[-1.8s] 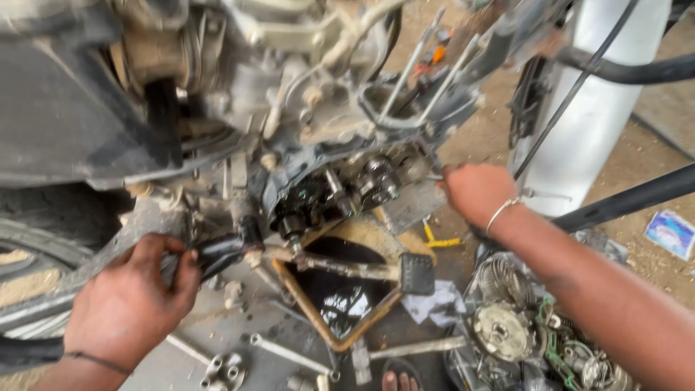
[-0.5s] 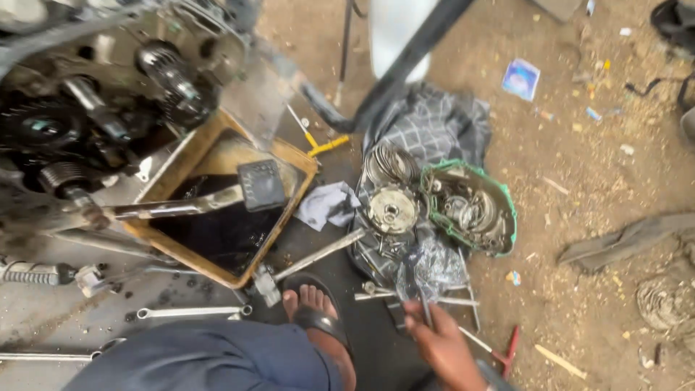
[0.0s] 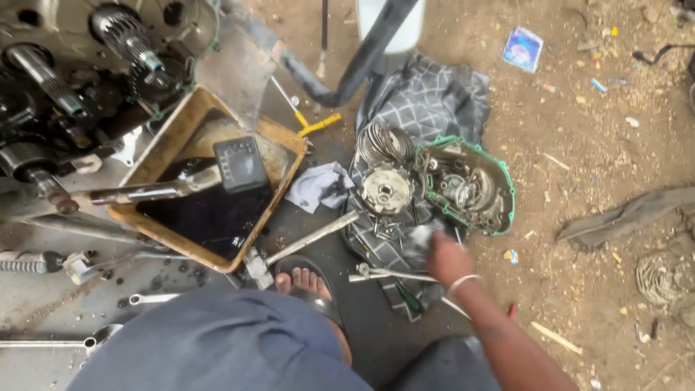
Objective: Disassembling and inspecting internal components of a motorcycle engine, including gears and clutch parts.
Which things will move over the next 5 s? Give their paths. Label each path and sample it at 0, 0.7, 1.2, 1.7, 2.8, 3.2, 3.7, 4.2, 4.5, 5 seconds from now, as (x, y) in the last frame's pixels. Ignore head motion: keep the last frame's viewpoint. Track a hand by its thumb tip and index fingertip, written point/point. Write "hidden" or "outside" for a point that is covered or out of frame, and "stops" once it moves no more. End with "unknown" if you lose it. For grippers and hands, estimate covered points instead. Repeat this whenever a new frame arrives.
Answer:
flat metal scraper blade: (424, 237) (408, 174) (255, 10) (297, 19) (288, 29) (285, 28) (292, 23) (302, 14) (303, 17) (306, 23)
right hand: (433, 254)/(434, 240) (429, 166)/(422, 163) (267, 25)/outside (270, 44)/(263, 33) (262, 47)/(258, 38) (261, 48)/(250, 42) (260, 47)/(258, 40) (268, 48)/(268, 36) (268, 45)/(265, 36) (268, 55)/(269, 48)

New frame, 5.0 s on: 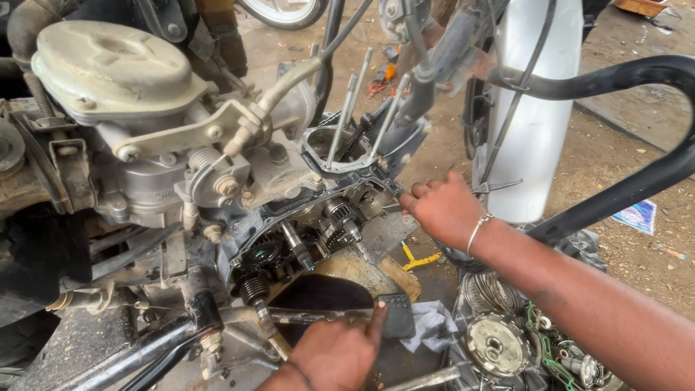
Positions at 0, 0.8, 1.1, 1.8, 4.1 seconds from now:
flat metal scraper blade: (447, 195) (460, 221) (398, 290) (378, 248) outside
left hand: (352, 358)/(374, 300) (352, 361)/(368, 305) (333, 321)/(328, 317) (328, 260)/(305, 243) unknown
right hand: (411, 215)/(411, 209) (459, 216)/(438, 196) (395, 287)/(386, 289) (361, 259)/(362, 243) outside

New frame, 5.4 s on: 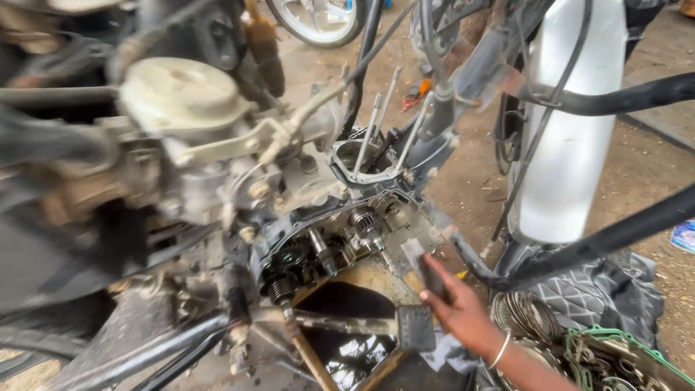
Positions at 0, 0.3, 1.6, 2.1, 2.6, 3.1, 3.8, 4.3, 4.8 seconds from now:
flat metal scraper blade: (428, 275) (418, 280) (403, 293) (398, 287) (392, 282) (392, 286) (390, 288) (393, 285) (387, 290)
right hand: (422, 301)/(427, 264) (415, 305)/(423, 262) (399, 286)/(396, 266) (387, 290)/(398, 261) (381, 293)/(392, 263) (380, 291)/(396, 263) (380, 296)/(391, 267) (382, 293)/(396, 262) (379, 299)/(389, 266)

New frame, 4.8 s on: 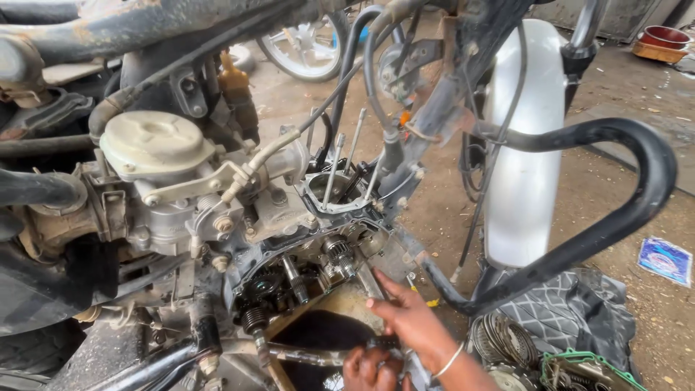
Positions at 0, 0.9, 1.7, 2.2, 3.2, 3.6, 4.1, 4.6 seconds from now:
flat metal scraper blade: (378, 293) (428, 243) (441, 225) (441, 226) (439, 227) (443, 229) (438, 230) (423, 230)
left hand: (407, 373)/(397, 362) (419, 336)/(406, 332) (425, 327)/(408, 324) (421, 327)/(406, 321) (424, 327)/(411, 325) (420, 332)/(409, 325) (422, 333)/(412, 327) (412, 304)/(407, 293)
right hand: (371, 301)/(380, 271) (417, 257)/(440, 244) (427, 243)/(413, 232) (426, 240)/(415, 231) (424, 240)/(419, 233) stops

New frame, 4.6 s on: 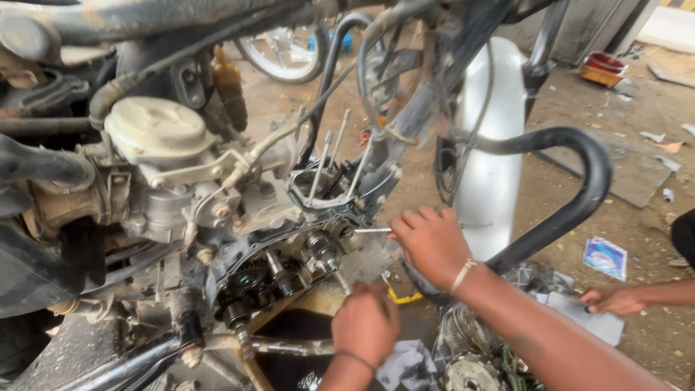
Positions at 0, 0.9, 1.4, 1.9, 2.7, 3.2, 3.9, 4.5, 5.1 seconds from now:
flat metal scraper blade: (402, 229) (563, 281) (518, 270) (526, 278) (391, 270) (309, 366) (351, 279) (338, 281) (332, 280)
left hand: (390, 300)/(386, 290) (368, 254)/(368, 253) (352, 241)/(357, 243) (354, 247)/(358, 250) outside (270, 357)/(242, 314) (159, 337)/(152, 312) (157, 349)/(145, 323) (181, 355)/(147, 332)
right hand: (398, 241)/(401, 232) (551, 306)/(545, 301) (528, 298)/(520, 288) (523, 302)/(520, 308) (395, 292)/(401, 302) outside/(296, 380) (360, 295)/(370, 285) (344, 290)/(353, 279) (339, 285)/(349, 277)

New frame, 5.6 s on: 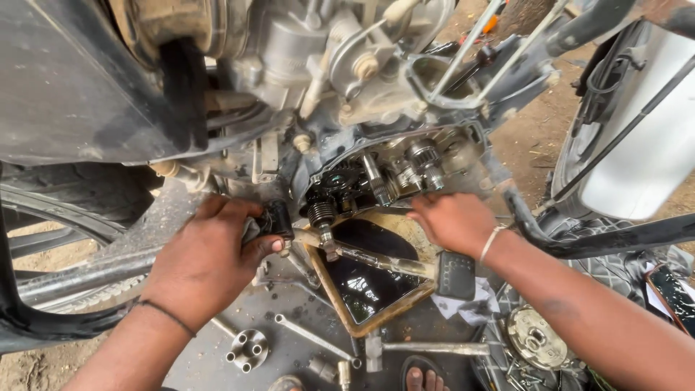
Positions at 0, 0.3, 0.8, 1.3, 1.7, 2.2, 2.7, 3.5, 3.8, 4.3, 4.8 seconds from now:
flat metal scraper blade: (404, 210) (415, 206) (417, 210) (418, 215) (407, 212) (416, 207) (398, 223) (399, 235) (390, 224) (383, 214) (385, 218)
right hand: (416, 214)/(426, 207) (424, 212)/(436, 206) (422, 216)/(436, 212) (425, 223)/(442, 222) (417, 221)/(429, 220) (421, 215)/(439, 212) (441, 246)/(425, 223) (379, 262)/(412, 225) (386, 246)/(397, 227) (376, 232)/(392, 223) (383, 231)/(389, 235)

